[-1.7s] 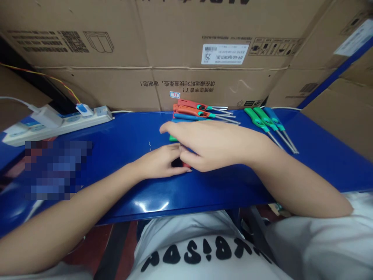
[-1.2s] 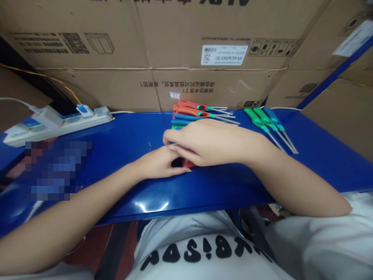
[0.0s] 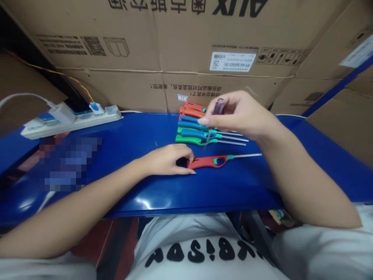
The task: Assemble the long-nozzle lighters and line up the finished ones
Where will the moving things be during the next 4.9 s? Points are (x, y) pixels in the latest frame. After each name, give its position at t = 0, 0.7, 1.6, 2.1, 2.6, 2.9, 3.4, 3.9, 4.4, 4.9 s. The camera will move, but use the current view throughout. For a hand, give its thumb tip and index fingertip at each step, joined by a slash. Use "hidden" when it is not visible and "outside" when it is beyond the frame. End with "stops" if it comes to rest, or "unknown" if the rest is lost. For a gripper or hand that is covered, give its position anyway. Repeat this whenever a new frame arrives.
red long-nozzle lighter: (217, 161) (219, 166) (218, 162) (258, 125) (254, 124) (251, 124) (249, 124) (248, 124) (248, 125) (253, 129)
small purple screwdriver: (218, 108) (221, 149) (221, 151) hidden hidden hidden hidden hidden hidden hidden
left hand: (195, 174)/(192, 165) (194, 163)/(189, 164) (188, 145)/(179, 150) (157, 133)/(147, 140) (156, 135)/(148, 143) (157, 136)/(148, 144) (155, 145)/(151, 148) (163, 151)/(151, 149) (157, 155)/(150, 149) (165, 143)/(157, 138)
right hand: (196, 123)/(210, 127) (224, 162)/(216, 159) (222, 163)/(227, 159) (255, 126)/(262, 125) (251, 126)/(261, 125) (248, 127)/(258, 127) (247, 126)/(257, 127) (247, 127)/(256, 128) (246, 129)/(255, 131) (249, 122)/(254, 123)

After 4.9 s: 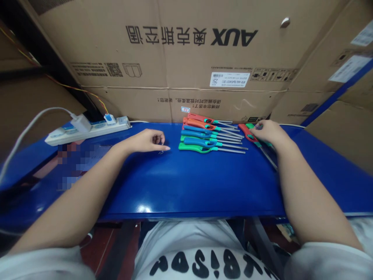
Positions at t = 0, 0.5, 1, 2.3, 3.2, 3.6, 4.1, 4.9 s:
green long-nozzle lighter: (206, 149) (205, 152) (209, 162) (213, 165) (199, 167) (192, 167) (207, 166) (207, 166)
small purple screwdriver: hidden (215, 146) (214, 147) (190, 136) hidden hidden hidden (187, 148)
left hand: (170, 150)/(162, 146) (185, 154)/(183, 148) (187, 168)/(188, 159) (197, 170)/(200, 156) (194, 171)/(193, 163) (193, 170)/(193, 162) (190, 161)/(189, 163) (192, 162)/(185, 166)
right hand: (249, 131)/(254, 132) (208, 150)/(210, 151) (206, 153)/(207, 150) (179, 132)/(185, 138) (178, 143)/(187, 146) (185, 153)/(173, 147) (181, 150)/(177, 146) (183, 153)/(185, 149)

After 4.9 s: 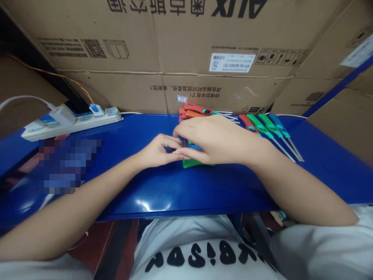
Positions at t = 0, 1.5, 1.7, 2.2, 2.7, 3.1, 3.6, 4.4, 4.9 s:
green long-nozzle lighter: (195, 163) (195, 163) (195, 163) (195, 163) (195, 163) (195, 163) (206, 163) (207, 163) (201, 163)
left hand: (190, 158)/(183, 161) (188, 153)/(184, 155) (189, 151)/(183, 154) (194, 153)/(185, 156) (192, 152)/(183, 156) (192, 153)/(189, 153) (183, 164)/(190, 156) (187, 167)/(189, 161) (188, 167)/(190, 160)
right hand: (180, 148)/(182, 143) (185, 144)/(190, 140) (187, 144)/(190, 141) (183, 144)/(194, 141) (183, 142)/(192, 138) (182, 140)/(185, 138) (180, 139)/(179, 136) (180, 141)/(178, 137) (182, 145)/(176, 141)

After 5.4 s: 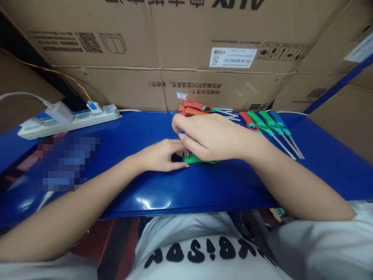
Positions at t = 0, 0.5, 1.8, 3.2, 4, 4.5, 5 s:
green long-nozzle lighter: (204, 161) (205, 161) (212, 159) (271, 127) stops
blue long-nozzle lighter: hidden hidden (207, 148) (207, 148) (216, 153) (209, 158) (207, 160)
small purple screwdriver: hidden hidden (219, 147) hidden (230, 109) (204, 132) (195, 133)
left hand: (188, 166)/(189, 160) (188, 166)/(188, 160) (188, 158)/(187, 161) (156, 139)/(153, 143) (192, 160)/(193, 150) (198, 167)/(197, 156) (198, 167)/(199, 156)
right hand: (183, 138)/(179, 136) (184, 140)/(176, 137) (219, 157)/(214, 153) (265, 123)/(273, 126) (224, 103)/(218, 112) (195, 129)/(195, 136) (184, 130)/(194, 130)

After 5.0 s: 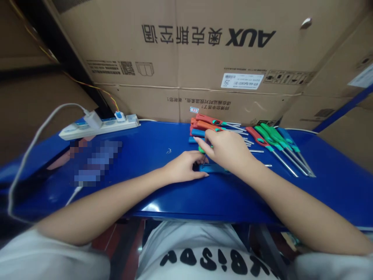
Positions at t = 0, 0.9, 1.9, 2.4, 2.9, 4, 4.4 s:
blue long-nozzle lighter: (217, 169) (216, 169) (207, 169) stops
left hand: (208, 175)/(209, 164) (205, 166)/(206, 166) (209, 163)/(205, 162) (202, 163)/(200, 162) (201, 164)/(200, 162) (199, 161)/(196, 159) (199, 163)/(195, 161)
right hand: (198, 140)/(206, 140) (202, 153)/(199, 153) (206, 145)/(208, 149) (194, 152)/(194, 152) (195, 153)/(195, 154) (196, 154)/(193, 155) (193, 153)/(192, 153)

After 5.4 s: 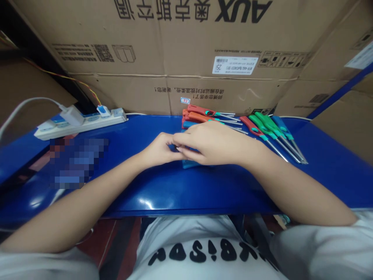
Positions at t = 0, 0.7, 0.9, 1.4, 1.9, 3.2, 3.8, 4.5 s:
blue long-nozzle lighter: (192, 164) (207, 163) (205, 163) (210, 162) (198, 163) (208, 163) (213, 160) (256, 124)
small purple screwdriver: hidden hidden hidden hidden hidden (189, 143) (217, 144) hidden
left hand: (190, 156)/(185, 155) (188, 168)/(192, 161) (189, 168)/(192, 161) (190, 168)/(191, 160) (190, 168)/(190, 161) (190, 168)/(191, 160) (190, 161)/(190, 164) (169, 134)/(164, 138)
right hand: (182, 149)/(180, 150) (182, 144)/(182, 142) (186, 142)/(178, 139) (185, 143)/(184, 141) (189, 145)/(176, 140) (181, 147)/(177, 145) (215, 151)/(214, 151) (252, 123)/(255, 125)

